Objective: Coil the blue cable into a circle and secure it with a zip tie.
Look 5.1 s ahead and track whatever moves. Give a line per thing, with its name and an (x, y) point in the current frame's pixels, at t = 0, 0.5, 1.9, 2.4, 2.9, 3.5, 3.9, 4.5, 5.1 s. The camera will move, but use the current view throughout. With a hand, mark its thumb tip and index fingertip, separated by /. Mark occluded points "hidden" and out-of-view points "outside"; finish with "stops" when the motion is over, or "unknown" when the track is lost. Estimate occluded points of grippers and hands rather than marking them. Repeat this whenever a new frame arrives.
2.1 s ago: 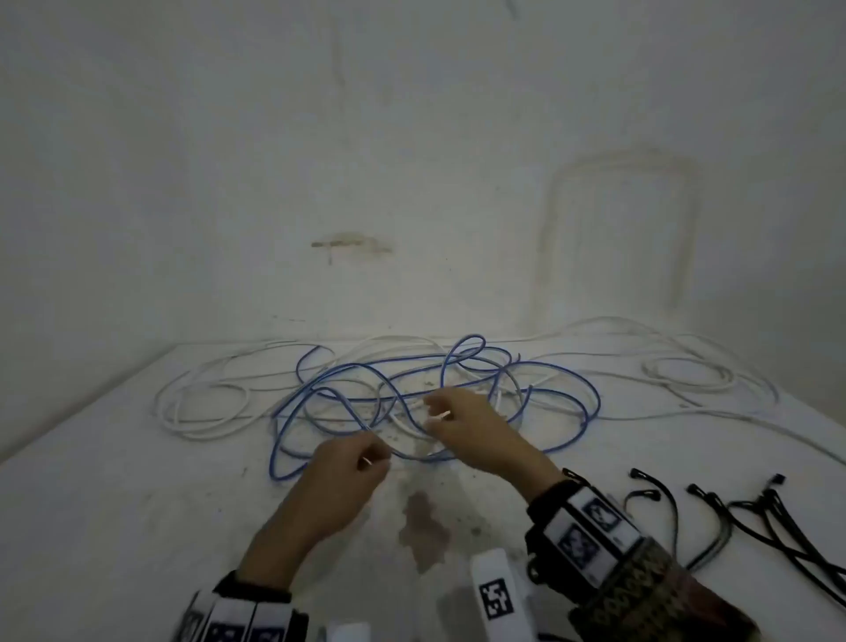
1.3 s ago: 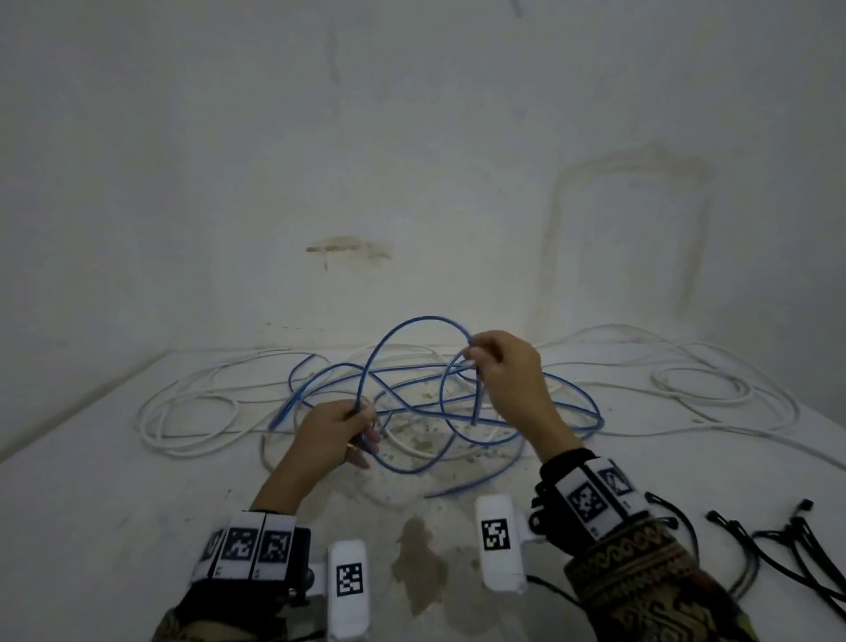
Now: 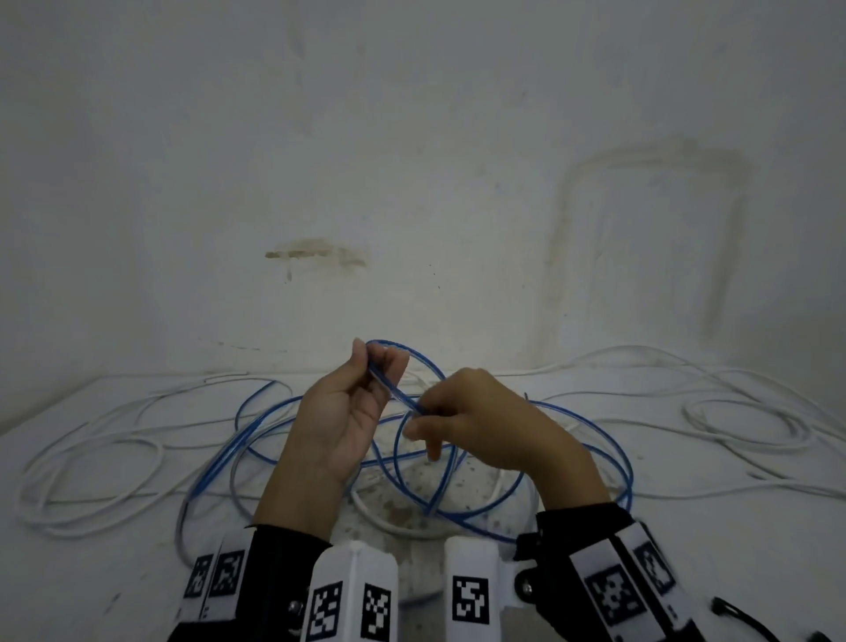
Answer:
blue cable: (407, 390) (447, 402) (431, 379) (425, 392) (432, 439) (411, 412) (356, 383) (432, 417) (438, 446)
left hand: (356, 339)/(379, 346) (401, 416)/(428, 415) (422, 364)/(434, 361) (380, 344)/(406, 346) (405, 368)/(419, 388) (370, 365)/(379, 380) (318, 365)/(325, 362) (395, 376)/(387, 393) (415, 398)/(404, 413)
right hand: (399, 420)/(416, 440) (472, 355)/(447, 361) (444, 363)/(438, 384) (459, 341)/(431, 323) (408, 370)/(395, 353) (422, 364)/(415, 322) (392, 386)/(420, 452) (466, 400)/(457, 400) (470, 356)/(449, 373)

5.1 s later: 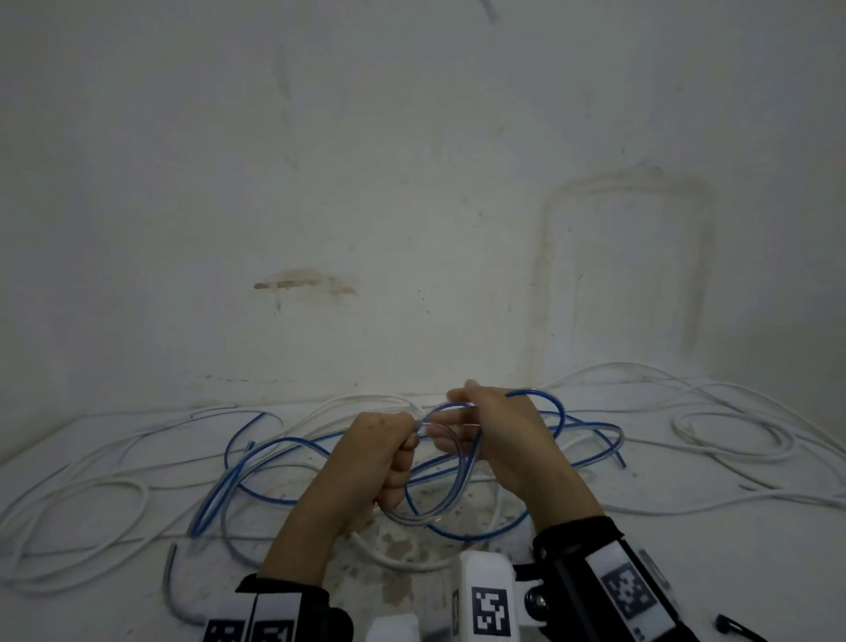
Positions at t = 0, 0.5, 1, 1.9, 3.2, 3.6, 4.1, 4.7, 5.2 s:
blue cable: (436, 474) (426, 495) (440, 513) (488, 435) (433, 435) (430, 448) (418, 427) (299, 385) (250, 362)
left hand: (411, 425)/(402, 442) (404, 450)/(410, 458) (451, 441)/(455, 416) (369, 421)/(359, 461) (411, 383)/(430, 415) (411, 383)/(414, 422) (391, 363)/(390, 416) (241, 351)/(252, 394) (177, 344)/(205, 386)
right hand: (464, 381)/(444, 399) (415, 452)/(394, 441) (418, 476)/(428, 497) (492, 396)/(513, 421) (437, 383)/(441, 419) (429, 356)/(454, 424) (447, 343)/(440, 376) (482, 367)/(465, 405) (373, 449)/(380, 474)

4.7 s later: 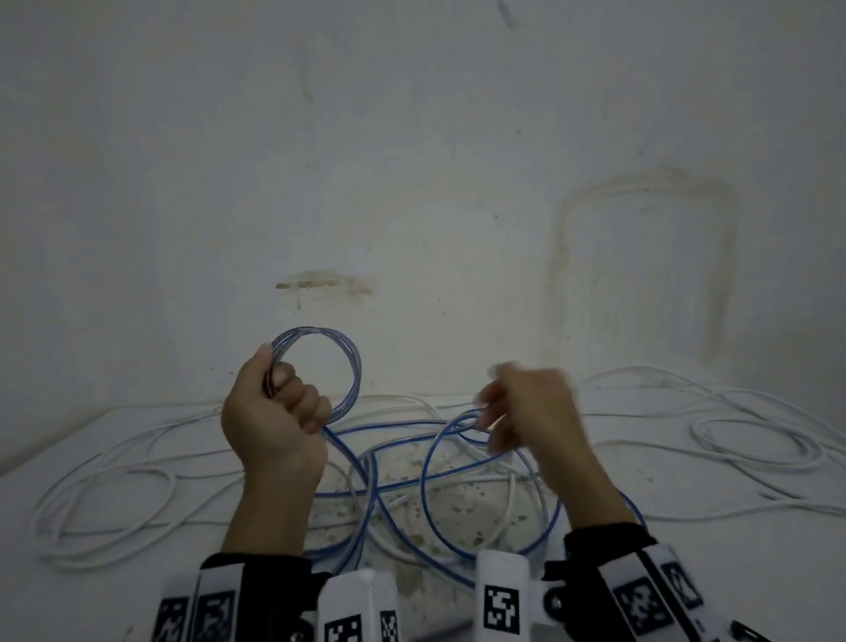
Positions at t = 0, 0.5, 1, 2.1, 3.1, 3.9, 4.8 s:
blue cable: (317, 379) (273, 355) (333, 384) (431, 458) (457, 479) (452, 430) (459, 439)
left hand: (264, 345)/(274, 386) (206, 337)/(232, 376) (283, 350)/(284, 374) (416, 403)/(402, 429) (407, 417)/(418, 368) (435, 384)/(467, 420) (440, 406)/(446, 435)
right hand: (494, 366)/(477, 403) (387, 443)/(393, 468) (466, 343)/(470, 312) (464, 372)/(449, 349) (444, 427)/(455, 449) (455, 396)/(468, 386) (465, 401)/(469, 402)

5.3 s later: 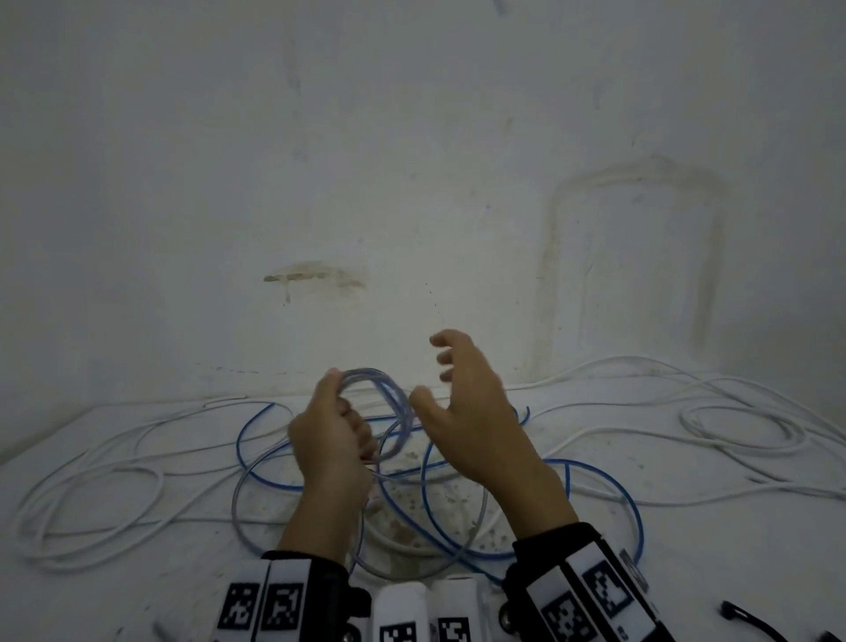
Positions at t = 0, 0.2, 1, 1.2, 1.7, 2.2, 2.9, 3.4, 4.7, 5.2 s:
blue cable: (374, 414) (317, 401) (426, 403) (421, 409) (414, 428) (403, 436) (394, 404) (415, 416) (398, 428) (393, 447)
left hand: (338, 368)/(338, 411) (271, 370)/(278, 416) (393, 356)/(400, 403) (376, 351)/(425, 397) (396, 368)/(394, 404) (390, 369)/(384, 412) (351, 362)/(360, 385) (401, 374)/(393, 400) (385, 380)/(396, 402) (391, 366)/(411, 411)
right hand: (412, 384)/(418, 352) (375, 413)/(409, 481) (437, 368)/(436, 399) (438, 369)/(436, 403) (418, 386)/(417, 410) (393, 392)/(413, 422) (430, 351)/(406, 377) (442, 348)/(420, 356) (417, 405)/(414, 342) (412, 416)/(383, 346)

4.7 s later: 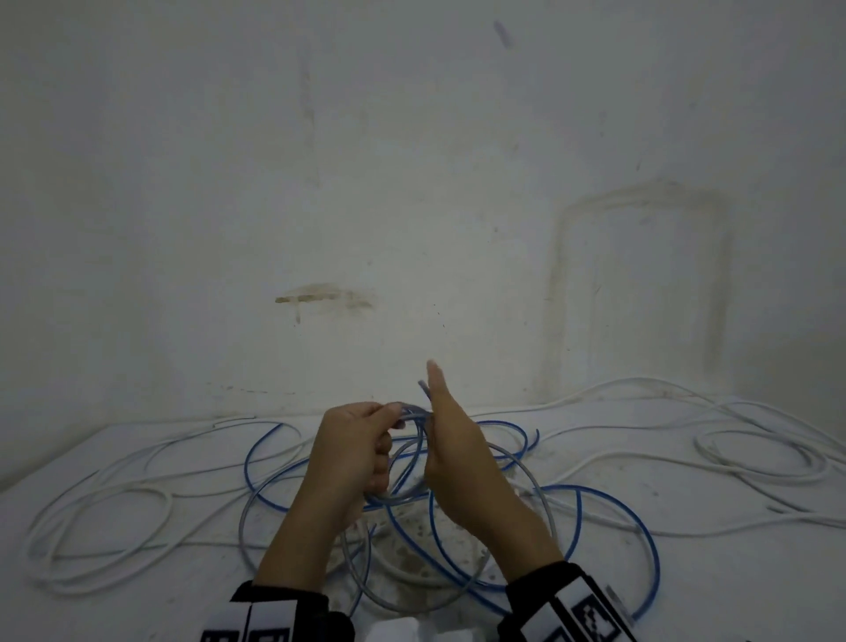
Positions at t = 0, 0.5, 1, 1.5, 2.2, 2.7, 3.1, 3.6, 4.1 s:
blue cable: (407, 453) (403, 473) (407, 461) (415, 462) (437, 483) (441, 481) (435, 484) (456, 478) (473, 539)
left hand: (395, 404)/(406, 427) (401, 391)/(420, 437) (391, 400)/(401, 433) (400, 403)/(405, 436) (433, 460)/(459, 441) (422, 436)/(415, 460) (415, 421)/(412, 461) (443, 405)/(439, 450) (453, 465)/(446, 513)
right hand: (426, 429)/(423, 366) (422, 441)/(392, 371) (425, 418)/(416, 415) (433, 437)/(423, 399) (437, 427)/(431, 432) (421, 438)/(434, 449) (417, 399)/(417, 440) (457, 383)/(454, 428) (478, 417)/(485, 492)

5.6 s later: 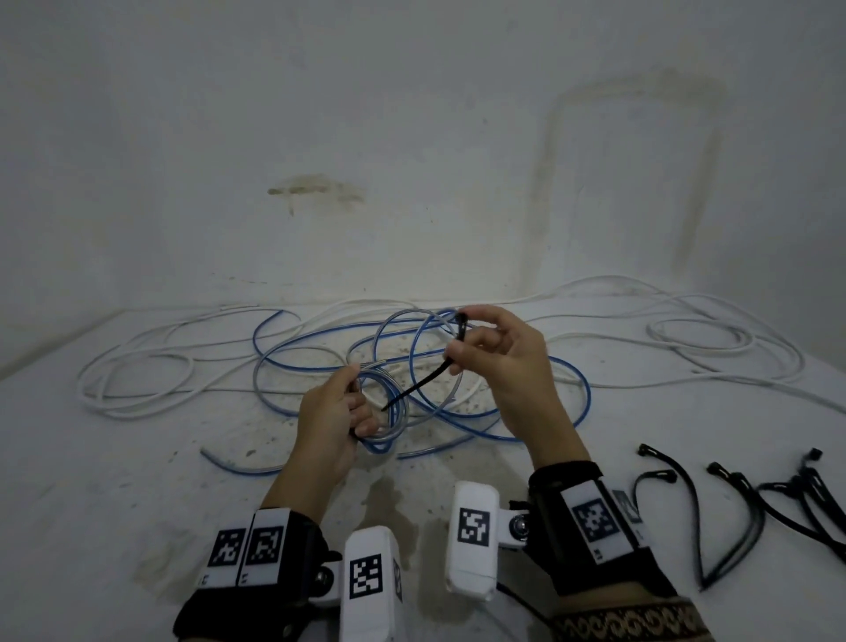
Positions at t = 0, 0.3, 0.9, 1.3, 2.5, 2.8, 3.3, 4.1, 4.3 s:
blue cable: (378, 412) (398, 423) (406, 429) (408, 431) (403, 440) (399, 441) (397, 442) (386, 425) (388, 420)
black zip tie: (426, 379) (402, 382) (388, 365) (387, 366) (401, 371) stops
left hand: (358, 364)/(354, 387) (374, 369)/(372, 391) (395, 371)/(395, 396) (398, 373)/(409, 379) (388, 376)/(396, 367) (382, 377)/(387, 367) (389, 376)/(391, 364) stops
right hand: (450, 348)/(461, 318) (394, 396)/(415, 368) (398, 403)/(407, 385) (399, 392)/(412, 374) (406, 366)/(406, 349) (401, 365)/(403, 350) (407, 367)/(398, 352) (406, 372)/(401, 363) (406, 372)/(400, 362)

